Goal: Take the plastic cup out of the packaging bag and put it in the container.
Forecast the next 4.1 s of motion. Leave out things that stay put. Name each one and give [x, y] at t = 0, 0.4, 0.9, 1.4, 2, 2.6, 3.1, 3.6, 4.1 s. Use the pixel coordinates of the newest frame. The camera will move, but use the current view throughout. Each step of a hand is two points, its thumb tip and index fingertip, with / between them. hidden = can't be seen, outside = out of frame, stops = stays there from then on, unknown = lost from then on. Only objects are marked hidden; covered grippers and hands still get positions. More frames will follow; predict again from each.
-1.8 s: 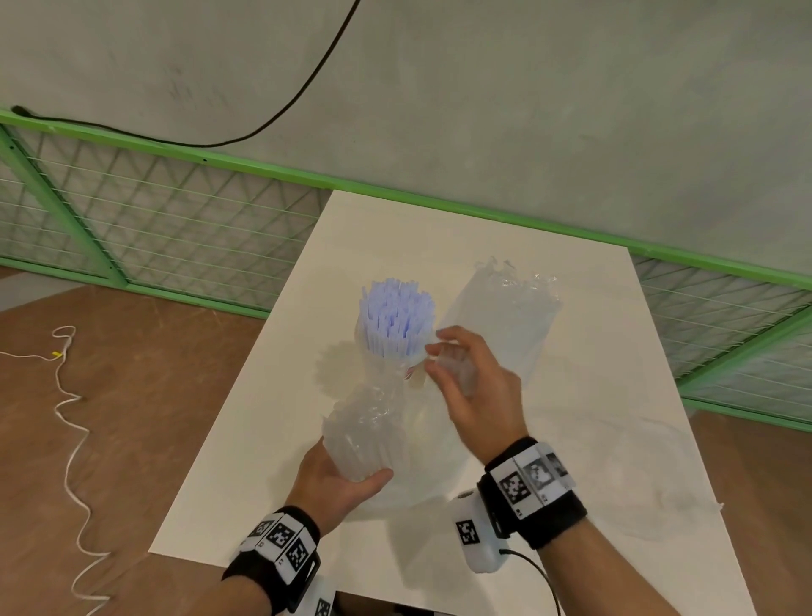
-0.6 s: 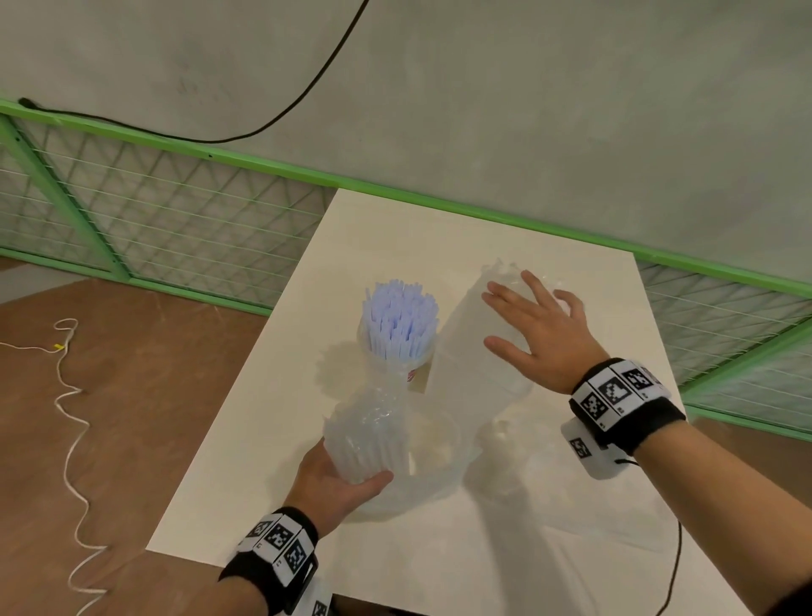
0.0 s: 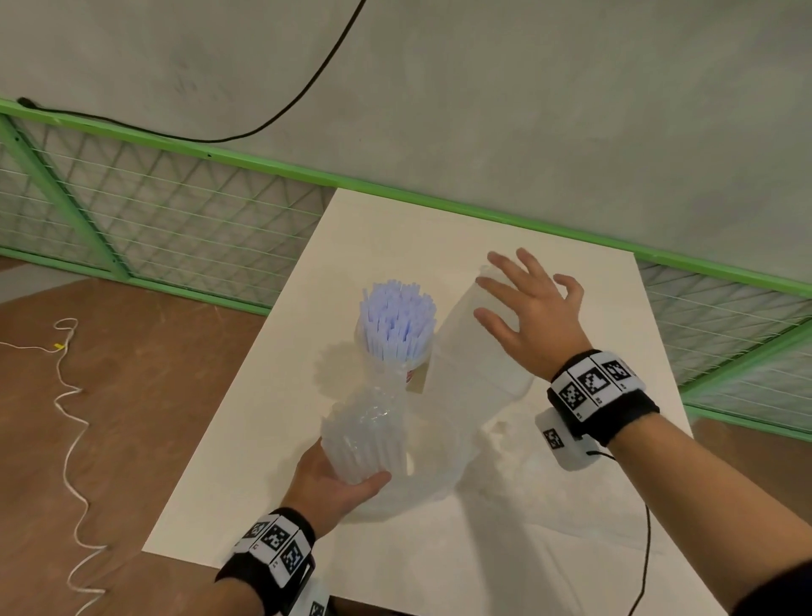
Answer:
handful of clear plastic straws: hidden hidden hidden [418, 413] [424, 399] [456, 388] [580, 275] [484, 335] hidden
right hand: [480, 311]/[477, 291] [454, 380]/[429, 331] [406, 430]/[376, 387] [407, 429]/[386, 404] [396, 396]/[396, 376] [441, 361]/[447, 333] [639, 184]/[658, 162] [485, 303]/[481, 287] [486, 319]/[482, 278]

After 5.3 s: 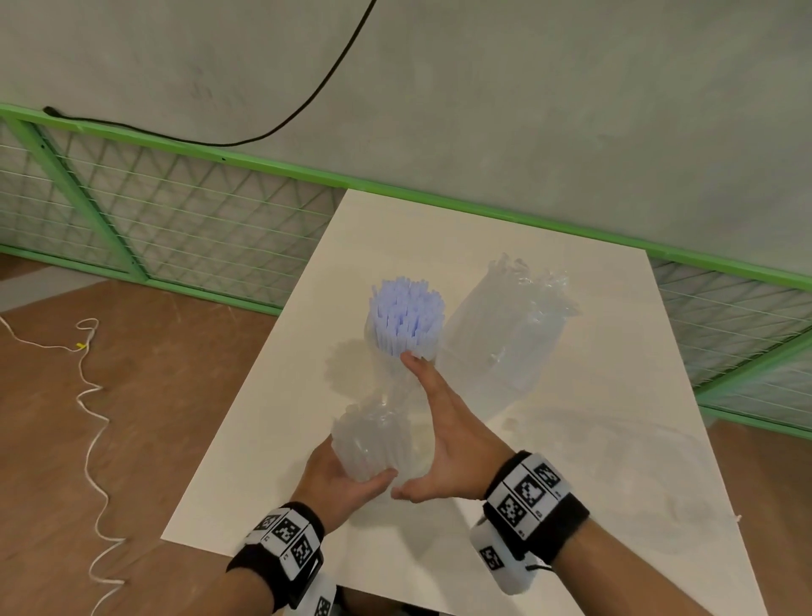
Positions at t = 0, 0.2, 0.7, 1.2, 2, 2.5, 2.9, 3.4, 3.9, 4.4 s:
handful of clear plastic straws: hidden hidden [424, 397] [424, 397] [440, 390] [515, 341] [590, 280] [509, 327] hidden hidden
right hand: [392, 488]/[404, 354] [399, 438]/[408, 333] [407, 403]/[402, 377] [405, 391]/[401, 378] [434, 370]/[421, 356] [541, 274]/[556, 249] [636, 196]/[652, 169] [508, 290]/[510, 274] [489, 338]/[479, 296] [399, 436]/[370, 348]

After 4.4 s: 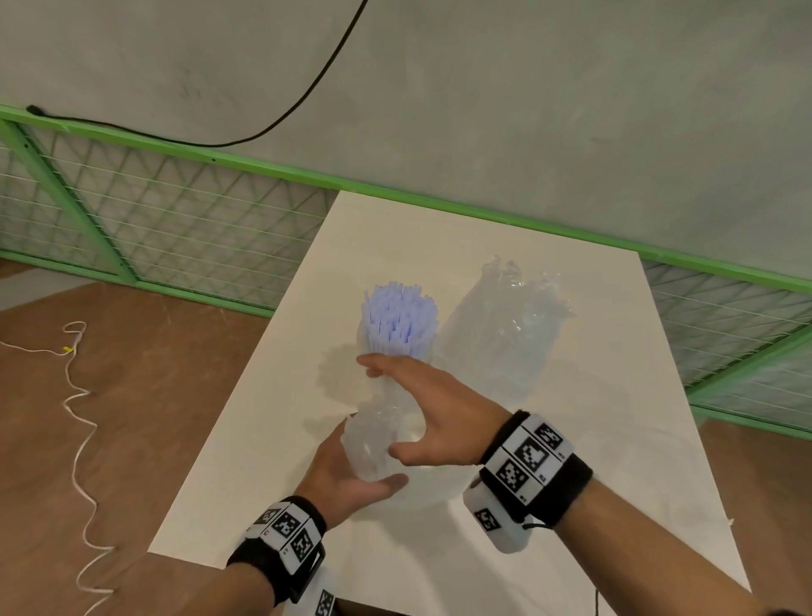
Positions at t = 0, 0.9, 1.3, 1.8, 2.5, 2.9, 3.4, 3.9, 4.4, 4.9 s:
bundle of clear plastic straws: [374, 439] [365, 423] [365, 415] [376, 405] [378, 404] [377, 405] [376, 410] [381, 410] [381, 409] [362, 414]
handful of clear plastic straws: hidden [421, 409] [442, 404] [504, 363] [533, 313] hidden hidden hidden hidden hidden
left hand: [407, 480]/[385, 429] [394, 437]/[391, 423] [395, 422]/[390, 410] [402, 410]/[391, 403] [402, 412]/[392, 408] [402, 412]/[393, 405] [404, 416]/[394, 404] [407, 416]/[399, 401] [413, 431]/[399, 418] [398, 415]/[397, 407]
right hand: [392, 445]/[361, 356] [408, 406]/[399, 382] [420, 397]/[423, 371] [512, 307]/[529, 282] [539, 257]/[543, 250] [490, 352]/[471, 322] [459, 344]/[453, 321] [472, 315]/[456, 295] [379, 430]/[370, 380] [400, 393]/[396, 384]

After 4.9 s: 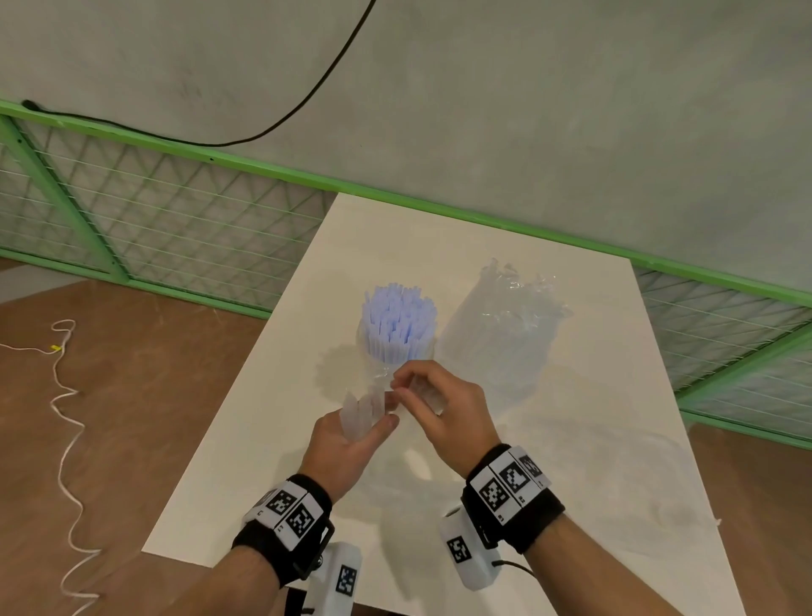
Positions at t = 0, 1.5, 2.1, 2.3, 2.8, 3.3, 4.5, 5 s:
bundle of clear plastic straws: [362, 413] [361, 410] [363, 411] [363, 412] [364, 414] [372, 417] [564, 312] hidden
left hand: [397, 414]/[396, 407] [389, 412]/[394, 413] [391, 412]/[394, 413] [394, 413]/[395, 412] [390, 414]/[394, 417] [404, 417]/[404, 416] [451, 373]/[462, 344] [456, 371]/[476, 353]
right hand: [400, 392]/[397, 383] [467, 313]/[451, 296] [461, 374]/[455, 306] [462, 384]/[464, 324] [458, 323]/[458, 318] [422, 349]/[420, 317] [585, 237]/[613, 216] [487, 359]/[479, 326]

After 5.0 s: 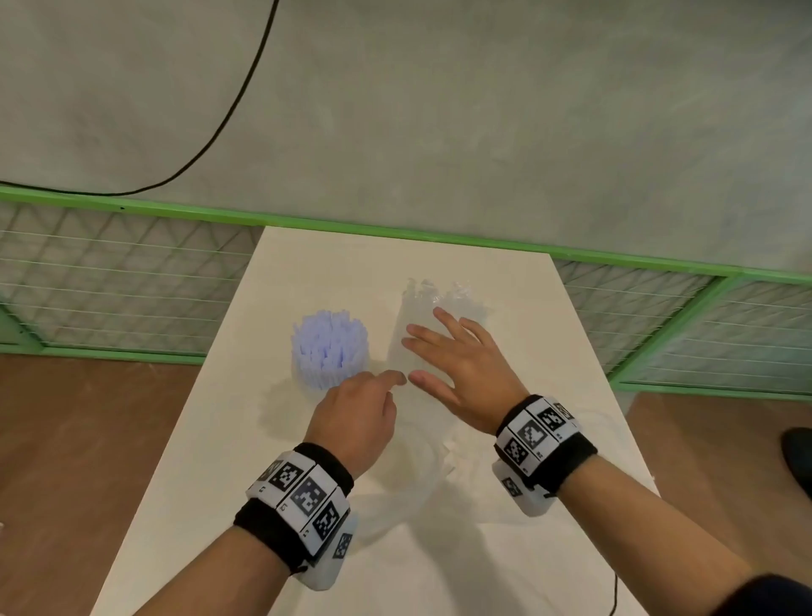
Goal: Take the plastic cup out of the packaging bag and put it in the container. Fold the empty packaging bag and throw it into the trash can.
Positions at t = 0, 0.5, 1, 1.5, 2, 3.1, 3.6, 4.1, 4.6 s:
clear plastic packaging bag: [396, 480] [396, 480] [396, 480] [396, 480] [396, 480] [396, 480] [396, 480] [364, 476] [334, 468]
left hand: [388, 386]/[406, 366] [408, 405]/[421, 368] [423, 328]/[420, 292] [430, 333]/[431, 279] [437, 329]/[430, 285] [436, 333]/[432, 296] [442, 357]/[437, 314] [316, 466]/[305, 435] [272, 456]/[262, 458]
right hand: [414, 371]/[405, 339] [433, 402]/[431, 358] [467, 329]/[445, 326] [461, 303]/[454, 283] [451, 329]/[444, 283] [438, 323]/[441, 290] [456, 342]/[458, 305] [430, 463]/[436, 451] [420, 464]/[416, 460]

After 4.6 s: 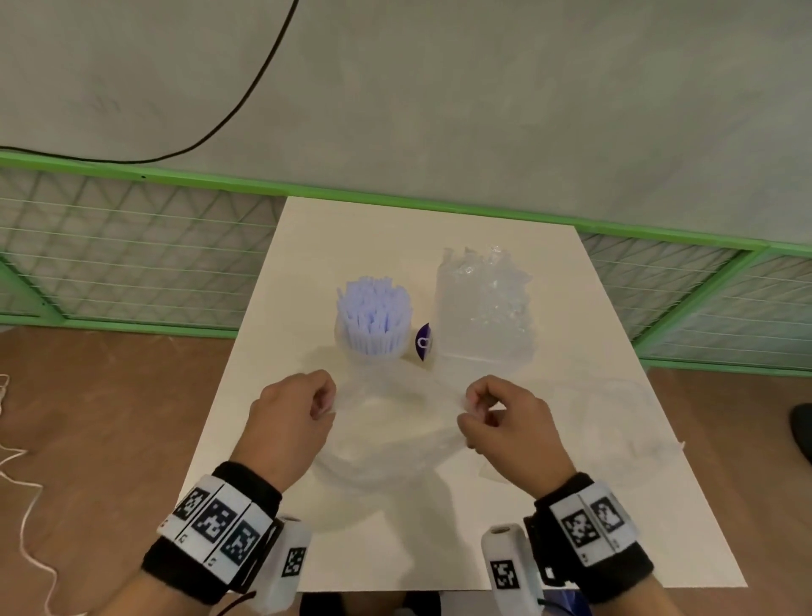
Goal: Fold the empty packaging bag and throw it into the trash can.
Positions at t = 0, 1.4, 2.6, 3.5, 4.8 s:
clear plastic packaging bag: [393, 425] [692, 475] outside [770, 299] hidden
left hand: [329, 415]/[324, 415] [495, 352]/[506, 331] [544, 362]/[476, 252] [404, 304]/[357, 227] [495, 259]/[497, 253]
right hand: [473, 423]/[471, 419] [628, 382]/[622, 381] outside/[735, 253] [636, 308]/[599, 255] [780, 224]/[764, 249]

